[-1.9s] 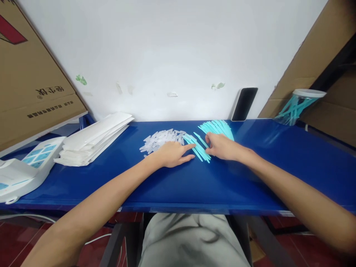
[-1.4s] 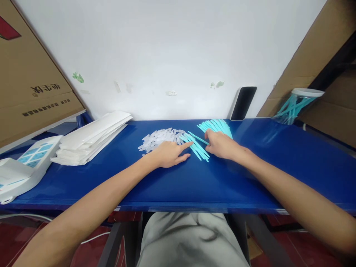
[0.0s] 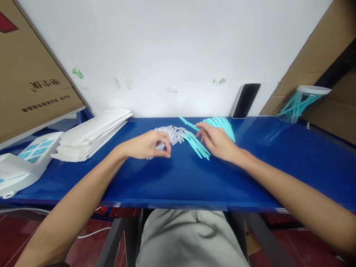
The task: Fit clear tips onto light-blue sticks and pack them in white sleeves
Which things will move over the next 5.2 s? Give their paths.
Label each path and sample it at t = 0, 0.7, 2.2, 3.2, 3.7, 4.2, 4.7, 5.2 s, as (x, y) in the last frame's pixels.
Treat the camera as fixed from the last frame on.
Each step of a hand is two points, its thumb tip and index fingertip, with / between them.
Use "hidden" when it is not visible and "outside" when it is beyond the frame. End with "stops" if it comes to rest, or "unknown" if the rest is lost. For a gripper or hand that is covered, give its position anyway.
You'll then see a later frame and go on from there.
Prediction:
light-blue stick: (191, 125) (187, 131) (190, 133) (202, 141) (202, 141) (202, 141) hidden hidden
light-blue stick: hidden hidden hidden hidden hidden (210, 122) (196, 133) (194, 134)
clear plastic tip: (167, 154) (172, 126) (177, 130) hidden hidden hidden hidden hidden
left hand: (173, 157)/(170, 157) (172, 123)/(170, 124) (177, 131)/(175, 129) (183, 150)/(183, 140) (183, 150)/(182, 141) (177, 145)/(177, 147) (178, 146)/(180, 146) (178, 145)/(181, 144)
right hand: (202, 132)/(194, 128) (198, 133)/(194, 139) (198, 136)/(192, 138) (217, 128)/(224, 132) (216, 129)/(220, 133) (217, 126)/(215, 128) (205, 133)/(202, 136) (206, 134)/(206, 140)

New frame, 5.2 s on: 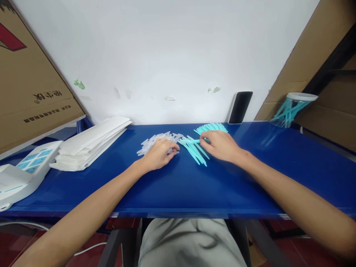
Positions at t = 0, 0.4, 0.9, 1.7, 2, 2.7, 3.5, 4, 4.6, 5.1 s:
light-blue stick: (192, 141) (188, 143) (189, 145) (192, 149) (188, 144) (195, 143) (203, 150) (203, 150) hidden hidden
light-blue stick: hidden hidden hidden hidden hidden hidden hidden hidden (195, 132) (189, 139)
clear plastic tip: (175, 151) (174, 146) (175, 148) (182, 151) (179, 143) hidden hidden hidden hidden hidden
left hand: (176, 152)/(179, 151) (173, 145)/(172, 147) (175, 148)/(176, 146) (182, 151)/(179, 156) (179, 145)/(181, 140) (175, 151)/(176, 151) (177, 153)/(178, 155) (178, 153)/(179, 155) (176, 148)/(178, 147) (176, 142)/(175, 142)
right hand: (203, 140)/(203, 146) (199, 142)/(199, 146) (198, 144)/(200, 148) (196, 148)/(195, 152) (196, 143)/(194, 148) (196, 148)/(197, 151) (213, 138)/(214, 140) (213, 139)/(213, 140) (203, 135)/(200, 136) (199, 139)/(194, 139)

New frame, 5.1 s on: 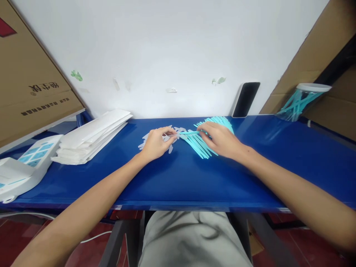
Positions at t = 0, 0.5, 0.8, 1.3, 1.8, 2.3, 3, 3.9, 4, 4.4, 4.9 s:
light-blue stick: hidden hidden hidden hidden hidden hidden (194, 132) (194, 145) (193, 145) (190, 149) (199, 133)
left hand: (178, 136)/(177, 136) (180, 136)/(178, 136) (185, 141)/(182, 140) (178, 140)/(181, 137) (179, 146)/(182, 144) (179, 144)/(181, 143) (179, 147)/(181, 148) (183, 151)/(181, 152) (184, 151)/(181, 152) (182, 151)/(179, 152) (165, 135)/(165, 139)
right hand: (202, 133)/(197, 132) (202, 134)/(197, 135) (197, 138)/(193, 140) (210, 132)/(209, 132) (206, 130)/(207, 130) (210, 135)/(214, 135) (204, 132)/(203, 136) (199, 143)/(202, 144) (198, 145)/(199, 147) (194, 150)/(193, 151) (209, 136)/(204, 135)

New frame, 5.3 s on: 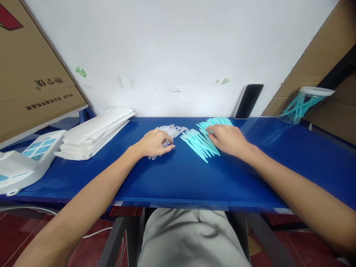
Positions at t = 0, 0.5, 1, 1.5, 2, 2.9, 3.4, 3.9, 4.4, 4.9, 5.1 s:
light-blue stick: hidden hidden hidden (207, 127) (206, 124) (199, 124) (195, 131) (194, 134) (192, 138) (204, 129) hidden
clear plastic tip: hidden hidden hidden hidden hidden (182, 138) (180, 133) (181, 136) (183, 139) (197, 123) hidden
left hand: (174, 147)/(172, 146) (179, 150)/(180, 148) (177, 145)/(179, 145) (180, 145)/(182, 145) (180, 143)/(178, 145) (181, 141)/(181, 142) (177, 136)/(179, 137) (180, 137)/(181, 139) (182, 140)/(184, 141) (157, 122)/(156, 126) (136, 115)/(136, 111)
right hand: (211, 133)/(208, 135) (211, 136)/(209, 136) (211, 133)/(215, 139) (215, 132)/(216, 135) (215, 130)/(215, 132) (210, 126)/(206, 125) (207, 128)/(206, 132) (204, 131)/(202, 134) (199, 138)/(198, 140) (209, 133)/(208, 136) (204, 138)/(206, 144)

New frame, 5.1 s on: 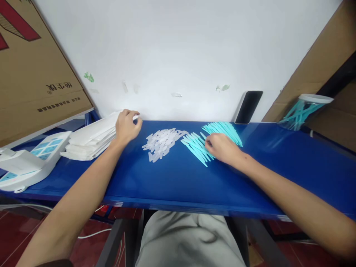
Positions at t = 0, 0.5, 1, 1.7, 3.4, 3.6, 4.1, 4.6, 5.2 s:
bunch of tipped light-blue sticks: (198, 148) (197, 147) (197, 144) (198, 143) (197, 141) (200, 137) (203, 131) (197, 139) (203, 138)
white sleeve: (102, 128) (103, 129) (105, 120) (152, 117) (142, 118) (151, 118) (159, 126) (160, 127) (173, 130)
left hand: (140, 118)/(140, 115) (123, 124)/(121, 119) (113, 114)/(112, 112) (148, 123)/(151, 112) (129, 116)/(134, 112) (146, 120)/(145, 113) (160, 124)/(154, 116) (160, 124)/(155, 118) (178, 144)/(177, 123)
right hand: (204, 143)/(207, 149) (191, 152)/(199, 143) (201, 148)/(199, 147) (202, 148)/(199, 145) (205, 147)/(199, 145) (206, 143)/(201, 141) (209, 138)/(203, 135) (205, 145)/(198, 144) (204, 143)/(195, 142)

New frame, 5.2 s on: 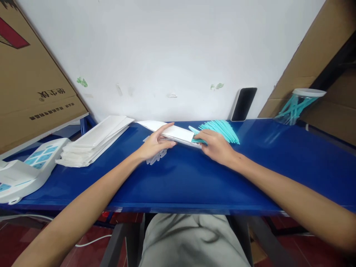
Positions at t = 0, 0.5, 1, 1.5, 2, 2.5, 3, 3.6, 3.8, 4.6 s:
bunch of tipped light-blue sticks: (199, 138) (193, 147) (195, 152) (195, 153) (191, 152) (193, 150) (189, 147) (191, 147) (190, 143) hidden
white sleeve: (169, 131) (168, 137) (165, 138) (165, 140) (165, 140) (166, 140) (165, 140) (165, 140) (162, 137) (183, 107)
left hand: (176, 145)/(174, 124) (176, 149)/(179, 136) (174, 148)/(179, 136) (176, 154)/(181, 142) (176, 152)/(181, 142) (175, 152)/(181, 142) (175, 149)/(181, 143) (177, 147)/(182, 144) (175, 144)/(181, 141) (177, 84)/(179, 92)
right hand: (201, 142)/(192, 141) (192, 151)/(187, 146) (192, 146)/(187, 145) (198, 150)/(193, 151) (191, 153)/(186, 149) (197, 156)/(202, 154) (195, 152)/(196, 149) (198, 151)/(199, 149) (197, 147)/(197, 145) (206, 57)/(202, 71)

